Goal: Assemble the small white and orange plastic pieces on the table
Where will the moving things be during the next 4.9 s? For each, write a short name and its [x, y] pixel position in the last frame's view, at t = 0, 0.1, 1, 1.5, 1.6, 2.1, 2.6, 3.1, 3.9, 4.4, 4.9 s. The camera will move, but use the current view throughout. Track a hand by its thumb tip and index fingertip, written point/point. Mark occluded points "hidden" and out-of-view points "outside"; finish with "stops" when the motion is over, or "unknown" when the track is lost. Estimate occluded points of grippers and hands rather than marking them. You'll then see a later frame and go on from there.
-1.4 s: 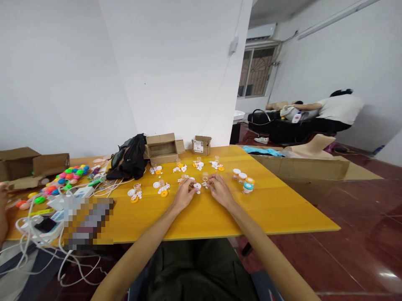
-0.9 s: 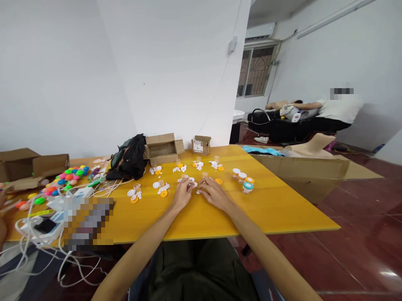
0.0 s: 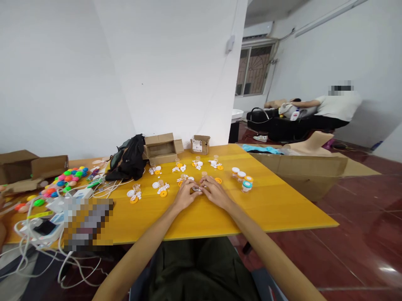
small white plastic piece: [196, 189] [197, 189] [198, 187] [199, 186] [199, 186] [197, 188] [197, 191] [201, 191] [202, 187] stops
left hand: [201, 192]/[201, 191] [201, 190]/[201, 191] [199, 189]/[199, 191] [199, 188]/[199, 192] [199, 188]/[199, 191] [198, 189]/[199, 190] [198, 192]/[204, 193] [201, 193]/[207, 189] [203, 196]/[206, 194] [206, 198]/[209, 189] [206, 198]/[204, 186]
right hand: [200, 187]/[199, 191] [200, 187]/[199, 191] [199, 185]/[196, 189] [200, 185]/[197, 189] [200, 185]/[197, 190] [205, 184]/[200, 185] [210, 186]/[202, 186] [217, 180]/[210, 178] [209, 180]/[205, 177] [204, 181]/[203, 175] [204, 190]/[204, 175]

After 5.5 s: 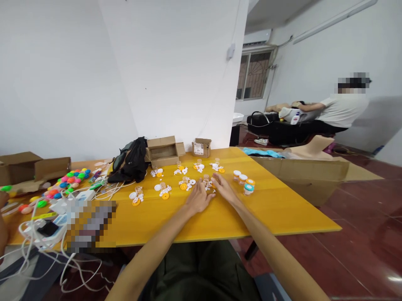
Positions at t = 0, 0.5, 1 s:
left hand: [212, 195]/[207, 185] [213, 187]/[212, 180] [215, 187]/[211, 178]
right hand: [209, 179]/[208, 175] [208, 169]/[205, 175] [213, 170]/[209, 169]

